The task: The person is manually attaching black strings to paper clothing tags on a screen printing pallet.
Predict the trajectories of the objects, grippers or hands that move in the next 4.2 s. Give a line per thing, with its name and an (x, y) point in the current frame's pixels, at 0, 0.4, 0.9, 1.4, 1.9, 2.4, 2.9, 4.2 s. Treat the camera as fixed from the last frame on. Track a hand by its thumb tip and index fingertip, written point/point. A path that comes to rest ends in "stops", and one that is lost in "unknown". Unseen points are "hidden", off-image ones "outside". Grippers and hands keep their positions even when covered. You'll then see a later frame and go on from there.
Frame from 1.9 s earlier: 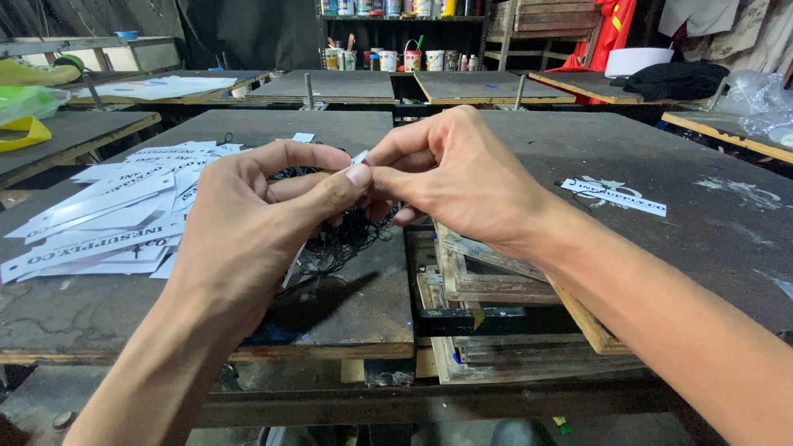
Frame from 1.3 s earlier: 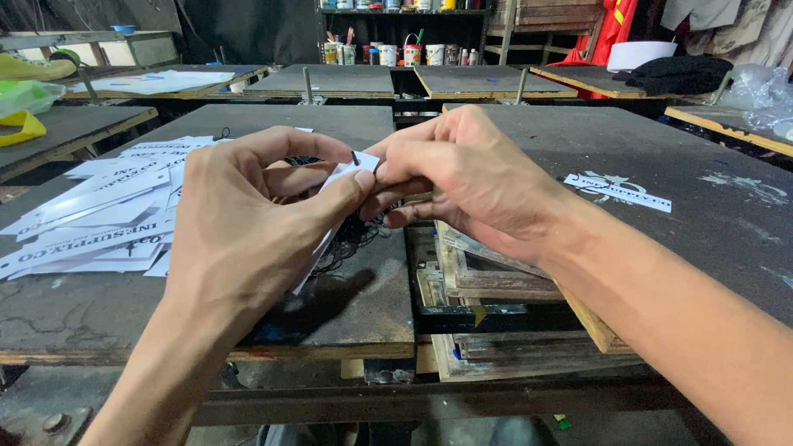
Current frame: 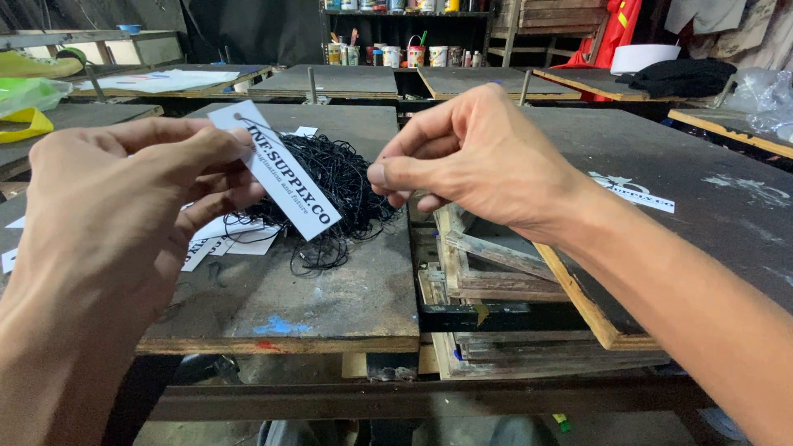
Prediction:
white printed paper tag: (275, 170) (262, 155) (320, 163) (349, 158) (561, 143) (597, 199) hidden (627, 193)
black tag string: (316, 156) (313, 177) (342, 179) (362, 165) (539, 207) (554, 210) hidden (579, 200)
left hand: (249, 128)/(233, 143) (232, 133)/(208, 146) (289, 131)/(280, 149) (297, 124)/(308, 144) (301, 141)/(310, 169) (308, 135)/(312, 177) (268, 163)/(281, 198) (329, 204)/(341, 174)
right hand: (363, 178)/(372, 184) (409, 217)/(426, 226) (377, 167)/(381, 167) (381, 203)/(395, 188) (541, 163)/(562, 153) (583, 197)/(609, 198) (506, 173)/(512, 183) (319, 157)/(328, 171)

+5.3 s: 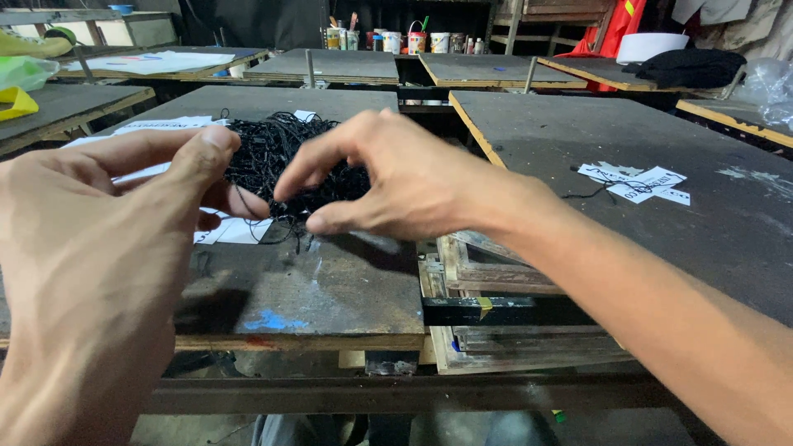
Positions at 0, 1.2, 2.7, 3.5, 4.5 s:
black tag string: hidden (310, 233) (296, 255) (304, 259) (308, 259)
left hand: (224, 119)/(242, 150) (191, 110)/(208, 129) (199, 207)/(190, 199) (165, 235)/(134, 185) (179, 202)/(187, 193)
right hand: (307, 233)/(277, 205) (326, 218)/(330, 231) (331, 150)/(326, 153) (330, 148)/(332, 162) (326, 146)/(326, 166)

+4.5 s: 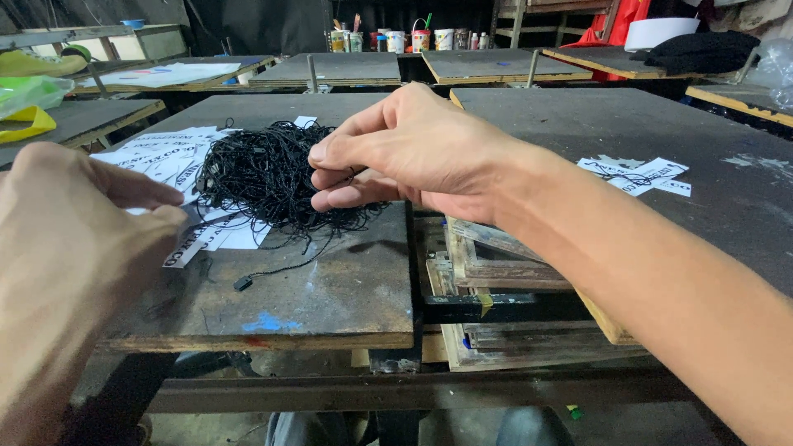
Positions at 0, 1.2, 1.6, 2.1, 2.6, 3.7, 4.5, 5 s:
white printed paper tag: hidden (188, 191) (137, 131) (227, 178) (150, 158) (363, 181) (366, 201) (372, 201)
black tag string: (295, 264) (299, 265) (299, 265) (313, 260) (359, 255) (367, 239) (369, 239) (391, 164)
left hand: (176, 213)/(184, 204) (193, 189)/(189, 203) (156, 132)/(179, 123) (242, 141)/(214, 150) (151, 144)/(120, 127) (383, 184)/(366, 168) (398, 146)/(398, 150) (387, 144)/(405, 146)
right hand: (308, 155)/(310, 174) (308, 165)/(315, 179) (311, 161)/(316, 176) (318, 157)/(333, 165) (340, 162)/(358, 177) (367, 158)/(363, 174) (396, 153)/(397, 171) (391, 153)/(391, 172)

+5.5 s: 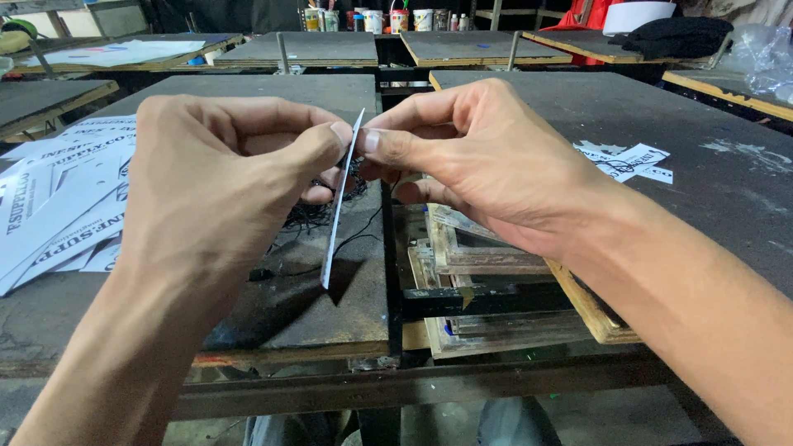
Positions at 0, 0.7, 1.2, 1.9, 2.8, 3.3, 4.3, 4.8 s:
white printed paper tag: (341, 198) (353, 213) (347, 202) (293, 173) (222, 124) (262, 125) (594, 139) (623, 169)
black tag string: (365, 223) (360, 137) (368, 128) (343, 124) (313, 184) (326, 206) (542, 195) (553, 189)
left hand: (349, 125)/(360, 146) (349, 120)/(357, 141) (362, 150)/(363, 170) (288, 128)/(294, 142) (198, 88)/(185, 108) (265, 84)/(261, 104) (275, 129)/(279, 148) (270, 160)/(276, 177)
right hand: (353, 144)/(351, 153) (360, 146)/(352, 142) (354, 133)/(359, 130) (383, 133)/(389, 136) (384, 256)/(390, 265) (301, 184)/(311, 149) (578, 143)/(581, 155) (606, 159)/(618, 172)

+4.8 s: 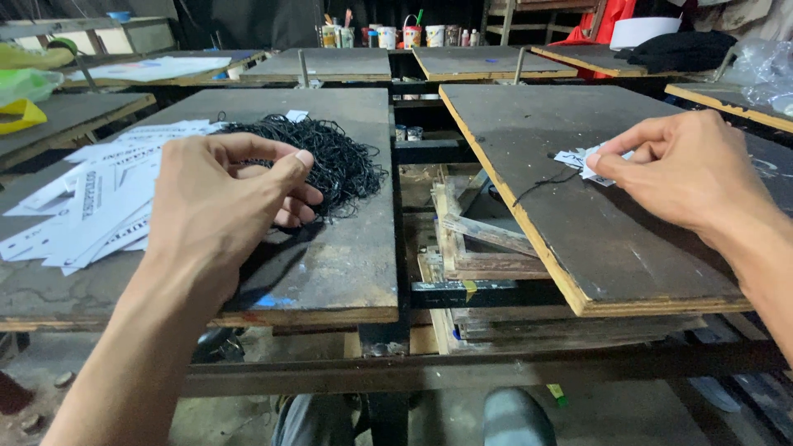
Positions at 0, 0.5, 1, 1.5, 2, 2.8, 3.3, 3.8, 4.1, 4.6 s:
white printed paper tag: (602, 166) (604, 163) (613, 140) (616, 137) (613, 155) (610, 166) (593, 164) stops
left hand: (313, 153)/(316, 167) (316, 154)/(318, 180) (312, 145)/(321, 175) (315, 143)/(325, 173) (333, 146)/(341, 164) (331, 168)/(339, 184) (289, 142)/(287, 147) (296, 136)/(294, 165) (301, 134)/(347, 117) (300, 136)/(315, 126)
right hand: (593, 160)/(604, 172) (590, 160)/(603, 171) (581, 154)/(597, 177) (581, 156)/(599, 173) (595, 165)/(603, 186) (596, 161)/(596, 176) (441, 124)/(445, 125) (321, 166)/(335, 172) (325, 135)/(331, 135) (320, 149)/(324, 144)

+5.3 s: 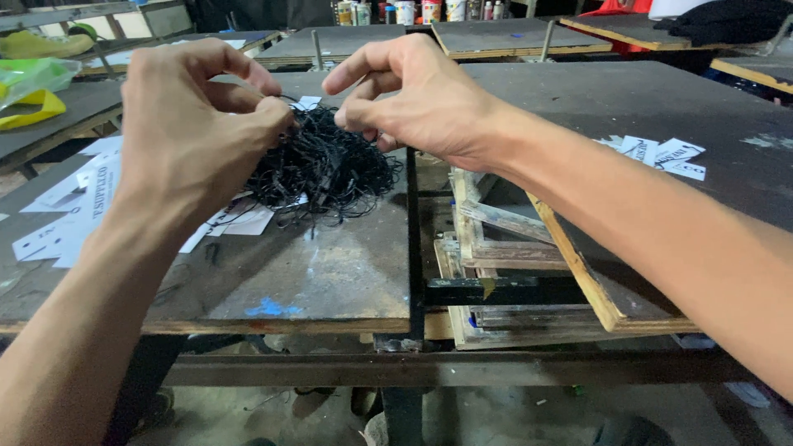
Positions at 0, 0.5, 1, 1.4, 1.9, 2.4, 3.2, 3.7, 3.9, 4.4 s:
black tag string: (297, 104) (316, 161) (293, 189) (268, 212) (321, 284) stops
black tag string: hidden hidden hidden hidden (303, 229) (269, 238) (242, 263) (280, 242) (293, 207) (317, 202)
left hand: (269, 116)/(281, 103) (288, 166)/(314, 160) (253, 197)/(261, 198) (225, 178)/(217, 186) (248, 187)/(239, 203) (230, 168)/(236, 210) (268, 174)/(271, 228) (282, 194)/(299, 242) (281, 232)/(303, 299) (330, 253)/(330, 291)
right hand: (336, 123)/(325, 97) (328, 180)/(330, 169) (334, 196)/(344, 206) (329, 233)/(335, 237) (318, 241)/(313, 231) (257, 238)/(250, 246) (262, 159)/(262, 187) (266, 179)/(269, 157) (269, 148)/(271, 150) (294, 115)/(294, 107)

